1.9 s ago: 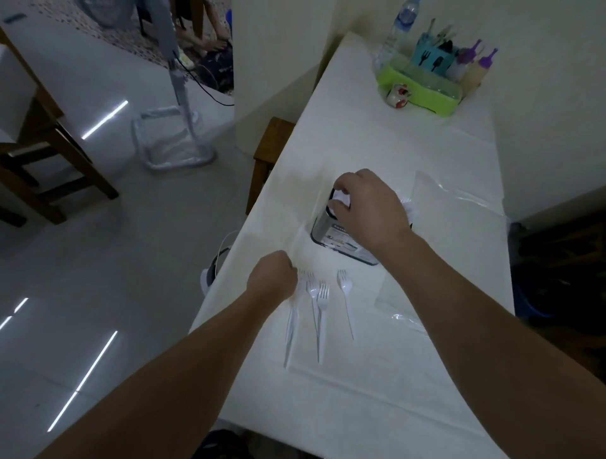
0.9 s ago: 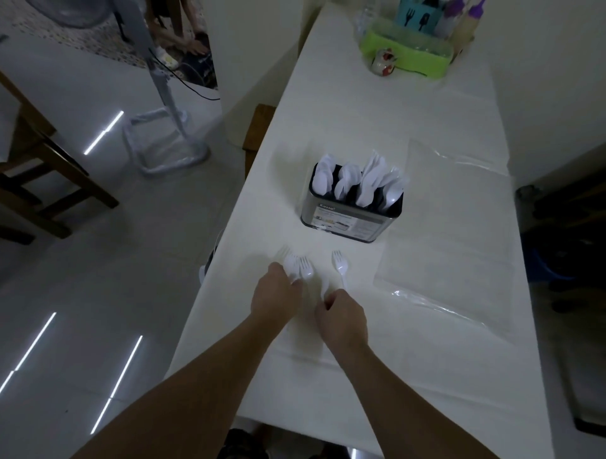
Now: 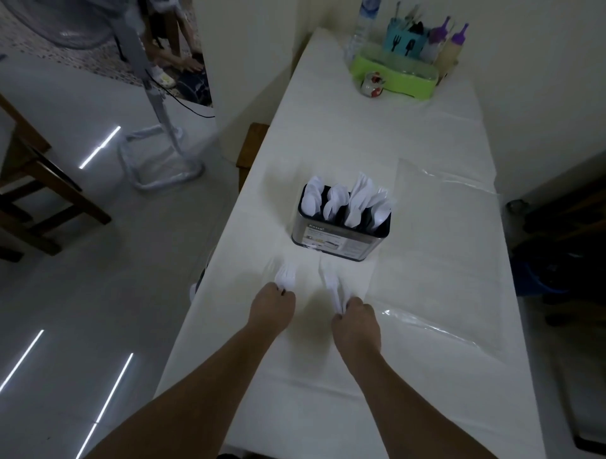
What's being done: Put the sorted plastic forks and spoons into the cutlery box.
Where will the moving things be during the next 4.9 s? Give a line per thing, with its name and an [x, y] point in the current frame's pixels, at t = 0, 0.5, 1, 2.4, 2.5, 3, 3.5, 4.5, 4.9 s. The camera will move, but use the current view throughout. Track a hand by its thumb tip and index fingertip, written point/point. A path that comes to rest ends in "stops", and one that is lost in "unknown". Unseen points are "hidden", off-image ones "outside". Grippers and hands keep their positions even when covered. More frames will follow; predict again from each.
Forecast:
bunch of white plastic forks: [311, 286] [309, 289] [309, 288] [346, 307] [353, 308] [347, 323] [347, 299] [392, 265] [401, 249]
left hand: [286, 296]/[285, 303] [293, 298]/[298, 301] [302, 294]/[303, 302] [356, 303]/[355, 310] [356, 316]/[362, 313] [345, 317]/[354, 313] [347, 288]/[346, 272] [380, 280]/[363, 277] [396, 261]/[375, 268]
right hand: [344, 315]/[347, 310] [347, 318]/[343, 311] [316, 315]/[315, 322] [395, 277]/[391, 255] [397, 274]/[384, 259] [350, 277]/[360, 286] [346, 271]/[357, 289] [387, 260]/[401, 252] [398, 245]/[405, 241]

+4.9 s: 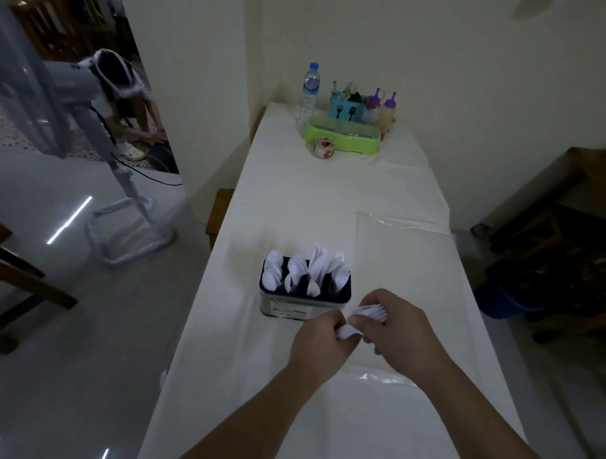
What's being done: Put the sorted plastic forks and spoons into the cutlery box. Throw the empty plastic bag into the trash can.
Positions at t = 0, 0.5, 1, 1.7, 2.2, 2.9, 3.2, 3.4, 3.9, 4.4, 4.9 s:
bunch of white plastic forks: [356, 324] [384, 278] [356, 274] [342, 281] stops
clear plastic zip bag: [411, 289] [411, 289] [411, 289] [411, 289] [411, 289] [411, 289] [411, 289] [411, 289] [413, 299] [416, 311] [437, 350]
left hand: [358, 330]/[339, 340] [343, 325]/[336, 298] [330, 320]/[324, 285] [328, 321]/[324, 285] [325, 325]/[326, 289] [348, 355]/[347, 337] [358, 365]/[359, 348] [369, 375]/[366, 341] [344, 385]/[353, 375] [366, 387]/[366, 380] [374, 380]/[377, 386]
right hand: [355, 318]/[361, 313] [388, 266]/[396, 261] [352, 274]/[358, 267] [349, 282]/[349, 274] [349, 290]/[354, 277] [412, 371]/[409, 348] [458, 398]/[453, 377] [469, 400]/[464, 373] [478, 405]/[467, 395] [496, 414]/[498, 418] [576, 446]/[568, 433]

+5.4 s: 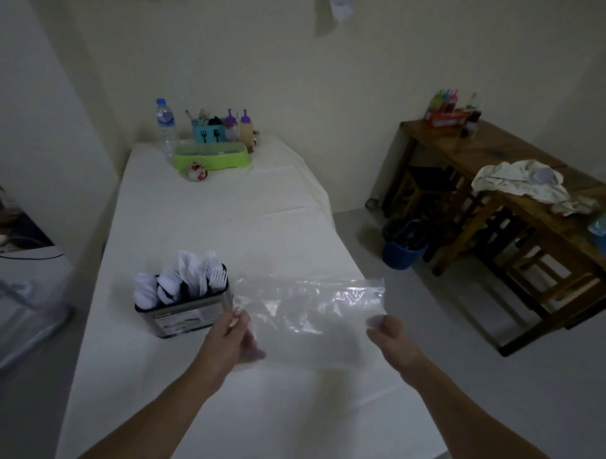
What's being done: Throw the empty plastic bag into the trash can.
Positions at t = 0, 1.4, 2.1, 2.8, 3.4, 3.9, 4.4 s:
clear plastic zip bag: [309, 320] [299, 339] [430, 346] [474, 369] [448, 384] [445, 381] [444, 382]
left hand: [250, 317]/[250, 326] [240, 341]/[239, 355] [378, 323]/[376, 322] [435, 337]/[426, 328] [426, 384]/[422, 365] [445, 422]/[446, 393] [442, 409]/[442, 381]
right hand: [365, 331]/[368, 326] [347, 332]/[351, 339] [494, 378]/[505, 389] [515, 397]/[518, 397] [484, 407]/[481, 404] [458, 394]/[452, 393] [445, 402]/[446, 395]

